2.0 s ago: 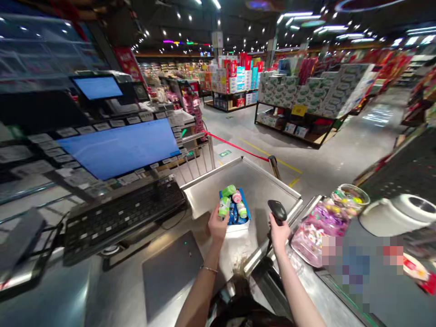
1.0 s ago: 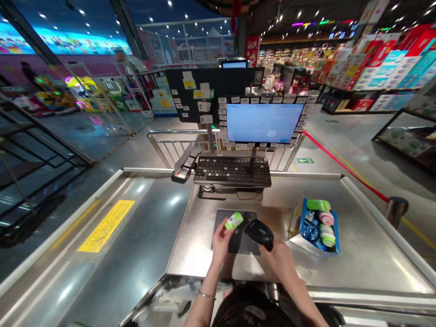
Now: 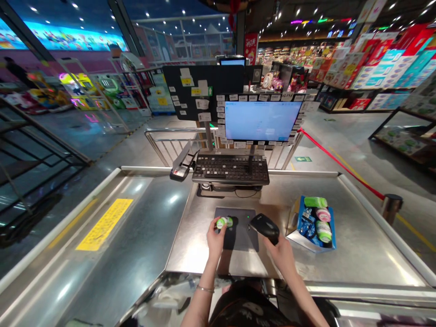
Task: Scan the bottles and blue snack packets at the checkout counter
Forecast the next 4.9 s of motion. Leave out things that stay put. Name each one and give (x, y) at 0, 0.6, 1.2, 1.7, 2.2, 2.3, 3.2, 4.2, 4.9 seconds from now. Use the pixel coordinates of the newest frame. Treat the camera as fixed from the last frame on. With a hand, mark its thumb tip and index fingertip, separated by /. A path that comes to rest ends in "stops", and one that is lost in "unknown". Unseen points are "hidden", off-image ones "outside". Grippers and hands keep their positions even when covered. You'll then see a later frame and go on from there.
black handheld barcode scanner: (265, 227) (275, 228) (348, 247) (346, 243) (297, 233) (293, 232) (285, 233) (277, 230) (344, 241)
small green bottle: (224, 223) (199, 218) stops
small green bottle: (315, 203) (315, 203) (315, 203) (306, 193) (263, 212) (260, 212) (255, 214) (198, 234) (197, 236)
small pink bottle: (323, 215) (323, 215) (323, 215) (323, 215) (323, 215) (323, 215) (323, 215) (323, 215) (324, 202)
left hand: (224, 225)/(220, 218) (218, 213)/(214, 206) (316, 206)/(317, 193) (314, 200)/(307, 189) (269, 220)/(264, 206) (266, 220)/(260, 207) (260, 222)/(253, 209) (203, 236)/(195, 229) (326, 211)/(324, 200)
right hand: (264, 235)/(266, 235) (274, 236)/(274, 237) (341, 249)/(337, 252) (342, 248)/(337, 252) (303, 244)/(300, 242) (298, 243)/(295, 240) (289, 243)/(288, 240) (277, 239)/(276, 239) (342, 245)/(337, 246)

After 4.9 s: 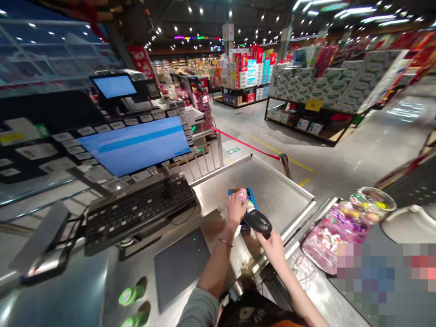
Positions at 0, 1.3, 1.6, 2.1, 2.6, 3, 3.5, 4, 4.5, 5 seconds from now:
black handheld barcode scanner: (258, 223) (215, 249) (209, 254) (204, 259) (207, 257) (246, 232) (266, 223) (268, 223) (237, 238) (221, 248)
small pink bottle: (243, 194) (194, 242) (187, 249) (150, 283) (146, 285) (143, 287) stops
small green bottle: (250, 206) (250, 206) (250, 206) (250, 206) (250, 206) (250, 206) (251, 207) (234, 219) (211, 234) (195, 248)
left hand: (245, 201)/(241, 193) (194, 254)/(187, 243) (187, 262)/(179, 252) (148, 291)/(146, 282) (152, 281)/(151, 268) (231, 224)/(234, 214) (252, 213)/(251, 202) unknown
right hand: (256, 229)/(257, 229) (218, 258)/(222, 254) (211, 262)/(216, 259) (205, 269)/(210, 262) (209, 266)/(212, 262) (245, 240)/(248, 240) (264, 230)/(266, 230) (266, 230)/(268, 231) (240, 247)/(241, 246) (225, 258)/(228, 258)

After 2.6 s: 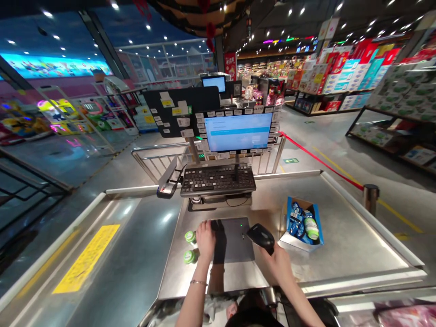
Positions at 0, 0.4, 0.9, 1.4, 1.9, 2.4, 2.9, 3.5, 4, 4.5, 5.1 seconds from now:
black handheld barcode scanner: (262, 237) (309, 238) (337, 241) (340, 243) (298, 237) (278, 237) (269, 237) (263, 235) (284, 235) (336, 247) (337, 245)
small green bottle: (311, 228) (311, 228) (312, 219) (290, 220) (267, 221) (250, 225) (243, 227) (205, 245) (200, 240) stops
left hand: (211, 230)/(212, 221) (290, 222)/(296, 215) (314, 224)/(316, 213) unknown
right hand: (263, 245)/(264, 244) (307, 243)/(307, 246) (334, 247)/(333, 249) (337, 248)/(335, 252) (301, 246)/(300, 247) (282, 246)/(282, 249) (273, 247)/(274, 248) (263, 243)/(265, 245) (285, 244)/(285, 242) (333, 256)/(332, 254) (334, 255)/(335, 243)

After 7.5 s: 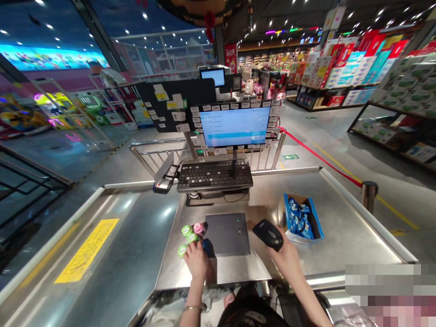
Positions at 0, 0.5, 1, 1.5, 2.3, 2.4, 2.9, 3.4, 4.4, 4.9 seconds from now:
black handheld barcode scanner: (268, 234) (314, 241) (328, 244) (305, 235) (268, 242) (266, 243) (266, 243) (261, 241) (327, 248) (325, 245)
blue snack packet: hidden hidden hidden (272, 213) (244, 224) (243, 224) (241, 225) (211, 252) (210, 234) (210, 234)
open blue cardboard box: (302, 219) (302, 219) (296, 212) (293, 217) stops
left hand: (202, 251)/(201, 243) (289, 226)/(291, 219) (286, 217)/(291, 214) (270, 214)/(268, 208) (240, 239)/(245, 236) (238, 239)/(243, 236) (235, 241)/(241, 237) (207, 267)/(212, 261) (297, 226)/(295, 216) (289, 220)/(291, 206)
right hand: (271, 244)/(272, 227) (313, 250)/(312, 251) (328, 253)/(326, 252) (304, 244)/(302, 241) (273, 253)/(269, 246) (271, 254)/(268, 247) (270, 256)/(266, 246) (263, 250)/(262, 243) (325, 257)/(325, 251) (325, 255)/(323, 254)

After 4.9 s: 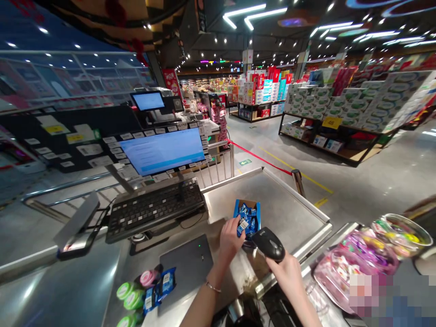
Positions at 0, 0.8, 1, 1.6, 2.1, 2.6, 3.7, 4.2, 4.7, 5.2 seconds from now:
black handheld barcode scanner: (268, 244) (241, 258) (236, 259) (224, 263) (219, 264) (213, 271) (274, 244) (251, 249) (228, 259) (218, 264)
blue snack packet: (242, 226) (221, 242) (216, 243) (203, 248) (196, 262) (156, 318) hidden (154, 326) stops
blue snack packet: hidden hidden hidden hidden hidden hidden hidden (223, 233) (210, 243) (190, 280)
left hand: (242, 231)/(240, 217) (218, 250)/(216, 234) (214, 253)/(212, 237) (202, 259)/(200, 242) (193, 276)/(191, 258) outside/(160, 310) (246, 226)/(247, 217) (216, 231)/(221, 229) (199, 244)/(206, 240) (183, 295)/(185, 280)
right hand: (269, 255)/(270, 254) (246, 270)/(244, 264) (241, 272)/(240, 266) (230, 275)/(229, 272) (222, 275)/(223, 270) (215, 280)/(218, 278) (274, 253)/(274, 253) (254, 260)/(252, 257) (231, 270)/(228, 261) (219, 274)/(219, 268)

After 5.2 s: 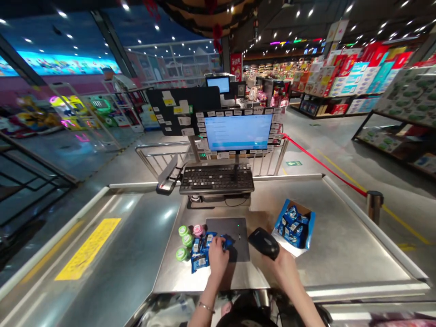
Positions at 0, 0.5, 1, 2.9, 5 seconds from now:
black handheld barcode scanner: (264, 243) (270, 239) (327, 250) (295, 237) (301, 242)
blue snack packet: (227, 243) (215, 246) stops
left hand: (223, 251)/(227, 241) (229, 240)/(230, 238) (291, 213)/(298, 205) unknown
right hand: (265, 252)/(264, 247) (271, 247)/(270, 241) (325, 259)/(325, 251) (295, 245)/(293, 238) (300, 248)/(299, 245)

